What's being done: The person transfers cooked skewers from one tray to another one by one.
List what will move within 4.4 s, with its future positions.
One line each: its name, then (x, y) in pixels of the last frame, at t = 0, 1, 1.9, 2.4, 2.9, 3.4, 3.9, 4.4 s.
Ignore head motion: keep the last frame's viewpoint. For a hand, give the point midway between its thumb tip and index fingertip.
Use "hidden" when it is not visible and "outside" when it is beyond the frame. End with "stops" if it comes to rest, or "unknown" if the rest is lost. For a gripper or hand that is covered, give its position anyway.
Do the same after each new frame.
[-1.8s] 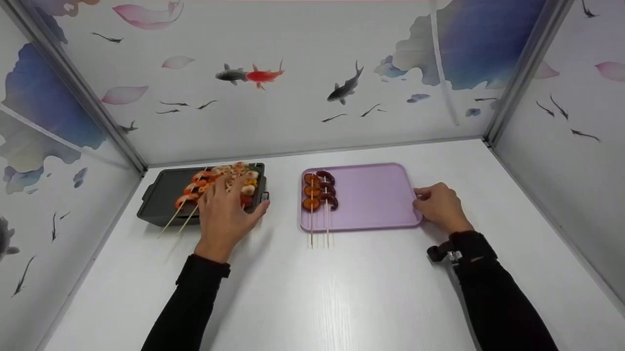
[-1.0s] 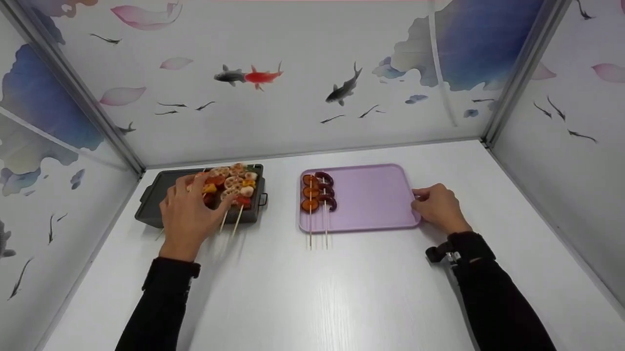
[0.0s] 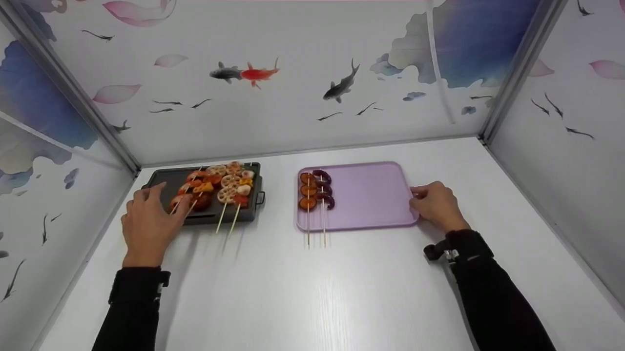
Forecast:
shrimp skewer: (186, 190) (186, 190) (185, 189) (178, 190) (174, 185) (183, 177) (199, 170) (217, 166)
left hand: (183, 192) (172, 218) (178, 224) (177, 223) (175, 217) (183, 210) (199, 204) (215, 200)

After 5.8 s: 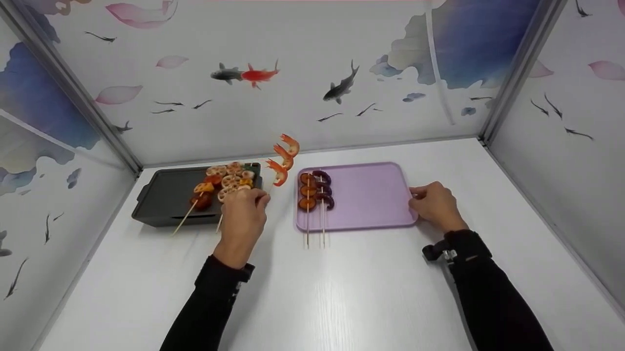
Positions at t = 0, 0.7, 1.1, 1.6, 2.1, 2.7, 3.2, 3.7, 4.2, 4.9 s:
shrimp skewer: (282, 162) (311, 172) (324, 180) (335, 187) stops
left hand: (274, 197) (303, 202) (320, 210) (334, 216) (339, 220) (349, 218) (347, 219) (341, 217) (343, 222) (342, 213)

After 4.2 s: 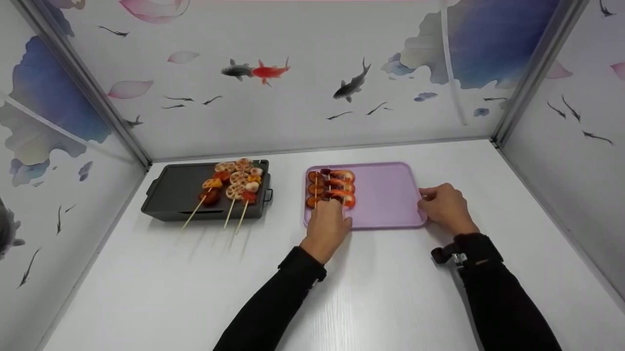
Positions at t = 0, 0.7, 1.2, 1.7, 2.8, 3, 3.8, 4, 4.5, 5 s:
left hand: (351, 221) (350, 212) (353, 206) (351, 206) (309, 198) (301, 194) (258, 188) (246, 190) (222, 192) (207, 199)

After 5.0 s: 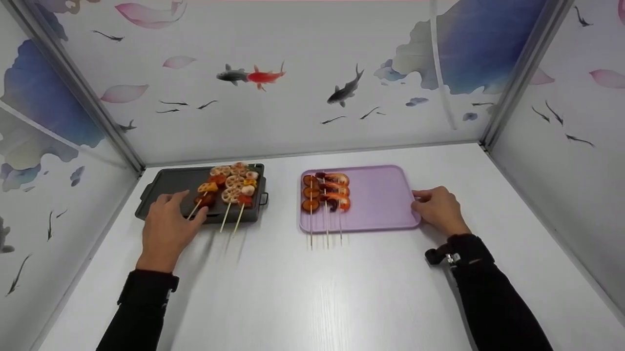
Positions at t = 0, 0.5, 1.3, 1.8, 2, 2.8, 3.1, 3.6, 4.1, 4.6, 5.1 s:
mixed lotus root and mushroom skewer: (210, 186) (210, 186) (213, 187) (214, 187) (213, 188) (210, 183) (213, 181) (222, 175) (240, 172) (261, 172) (279, 178)
left hand: (203, 203) (203, 211) (202, 217) (209, 221) (209, 221) (209, 217) (214, 214) (226, 211) (244, 208) (264, 210) (281, 214)

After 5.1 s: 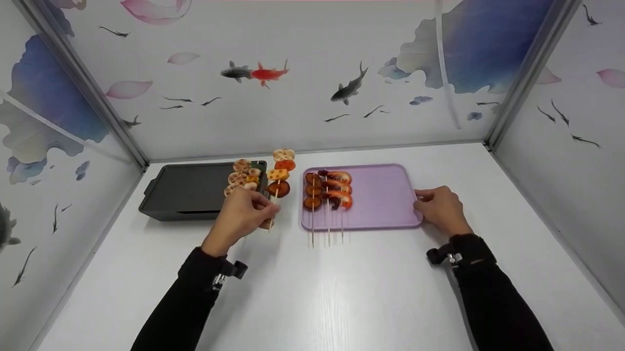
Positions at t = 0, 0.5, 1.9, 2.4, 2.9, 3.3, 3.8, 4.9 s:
mixed lotus root and mushroom skewer: (280, 174) (298, 174) (346, 182) (353, 186) stops
left hand: (282, 211) (300, 212) (353, 216) (363, 219) (365, 224) (367, 223) (369, 223) (352, 202)

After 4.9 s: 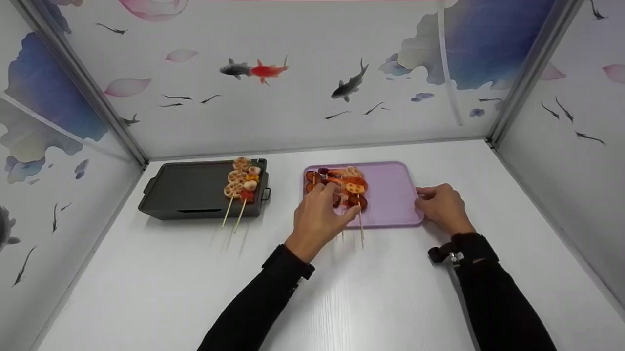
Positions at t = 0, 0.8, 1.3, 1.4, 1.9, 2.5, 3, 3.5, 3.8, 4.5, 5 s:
lotus root slice skewer: (236, 177) (236, 177) (236, 177) (236, 177) (236, 177) (236, 177) (236, 177) (236, 179) (232, 178) (224, 168) (231, 162)
left hand: (353, 201) (315, 195) (283, 193) (276, 194) (248, 188) (235, 204) (234, 214) (236, 218) (234, 216) (232, 209) (240, 203)

